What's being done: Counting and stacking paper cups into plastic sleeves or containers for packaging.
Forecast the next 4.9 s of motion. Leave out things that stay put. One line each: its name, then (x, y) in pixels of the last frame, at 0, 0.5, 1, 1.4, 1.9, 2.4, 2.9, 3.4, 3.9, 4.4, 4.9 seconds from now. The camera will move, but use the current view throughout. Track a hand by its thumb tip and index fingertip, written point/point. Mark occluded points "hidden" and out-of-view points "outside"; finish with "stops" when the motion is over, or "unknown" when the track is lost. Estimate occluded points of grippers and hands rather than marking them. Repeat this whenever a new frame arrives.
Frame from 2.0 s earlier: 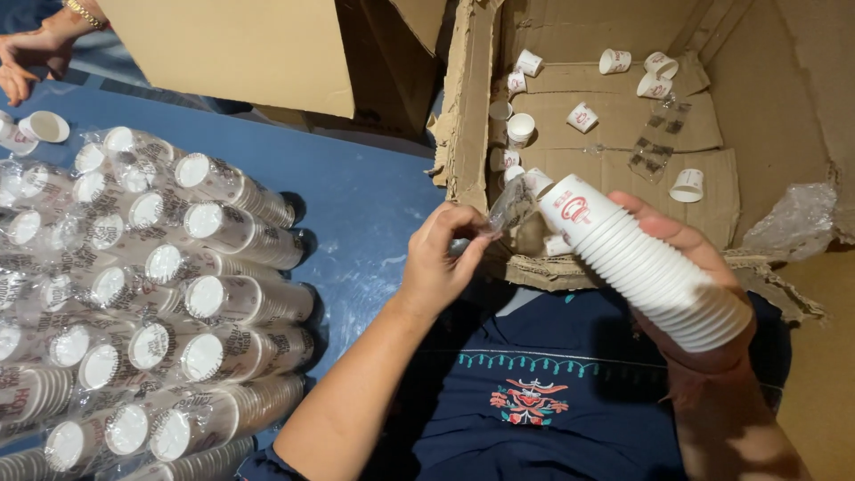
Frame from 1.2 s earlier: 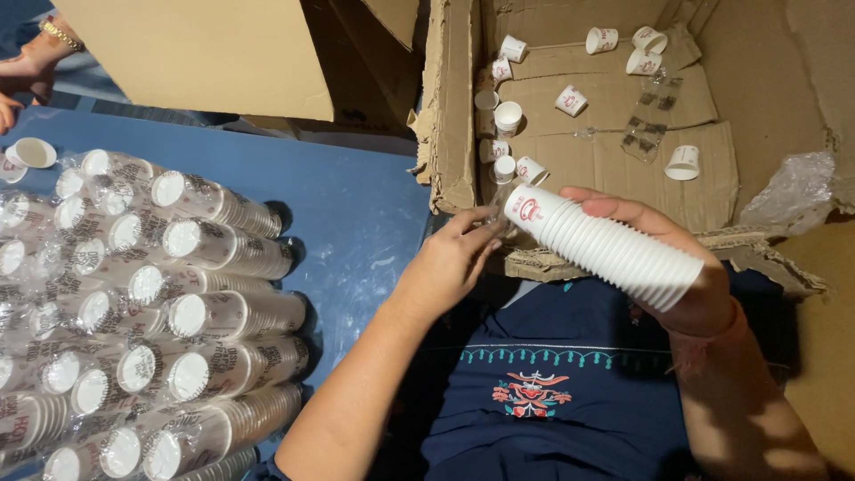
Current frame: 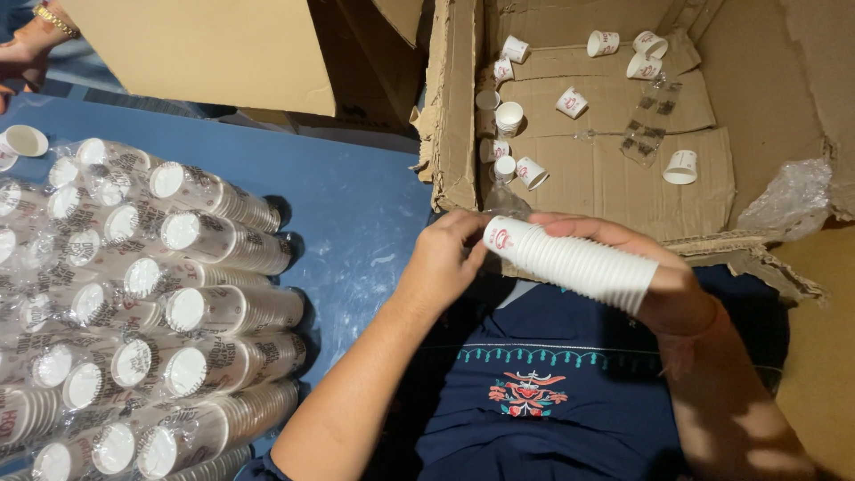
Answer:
stack of white paper cups: (570, 263) (546, 262) (541, 248) (532, 237) (506, 230) (516, 240) (541, 212) (531, 214) (515, 195) (505, 216) (573, 211)
clear plastic sleeve: (505, 204) (494, 180) (498, 160) (469, 139) (453, 126) (510, 175) (549, 174) (532, 196) (515, 187) (505, 212) (573, 211)
left hand: (488, 244)/(492, 221) (488, 232)/(492, 201) (494, 243)/(520, 216) (511, 270)/(549, 244) (463, 217)/(405, 177) (536, 249)/(534, 216) (561, 280)/(551, 253) (551, 284)/(535, 230) (525, 252)/(519, 237) (507, 242)/(477, 206) (517, 238)/(481, 191)
right hand: (609, 267)/(549, 235) (601, 286)/(534, 234) (548, 282)/(572, 180) (533, 278)/(537, 208) (520, 266)/(541, 232) (505, 270)/(550, 226) (529, 251)/(572, 213) (534, 257)/(559, 248) (530, 252)/(547, 241) (517, 255)/(517, 224) (600, 195)/(611, 199)

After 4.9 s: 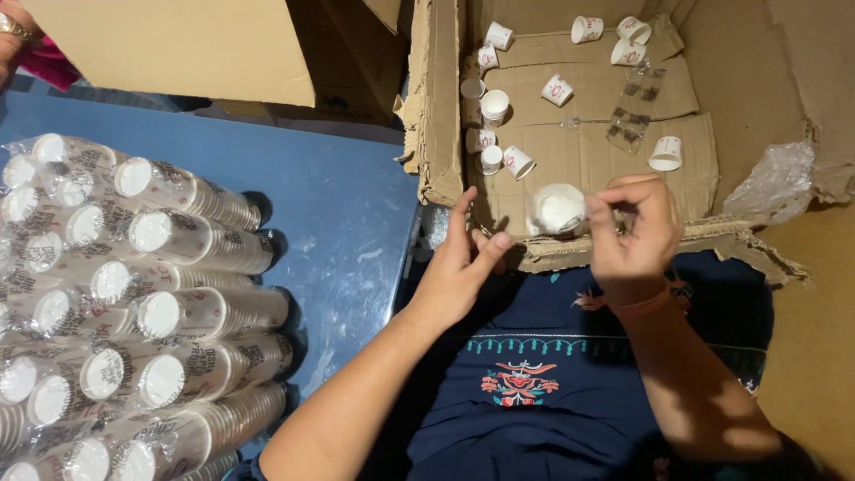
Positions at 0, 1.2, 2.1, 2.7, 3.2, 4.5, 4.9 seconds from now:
stack of white paper cups: (558, 210) (481, 243) (559, 172) (512, 258) (468, 221) (237, 258) (237, 258)
clear plastic sleeve: (558, 210) (481, 243) (559, 172) (514, 258) (470, 219) (237, 258) (237, 258)
left hand: (503, 237)/(467, 191) (469, 241)/(497, 223) (491, 225)/(461, 178) (525, 274)/(511, 214) (507, 244)/(477, 184) (502, 271)/(500, 237) (501, 297)/(499, 263)
right hand: (585, 193)/(595, 197) (502, 283)/(480, 267) (589, 216)/(593, 197) (504, 270)/(489, 236) (507, 236)/(525, 184) (562, 217)/(571, 194) (560, 243)/(566, 243)

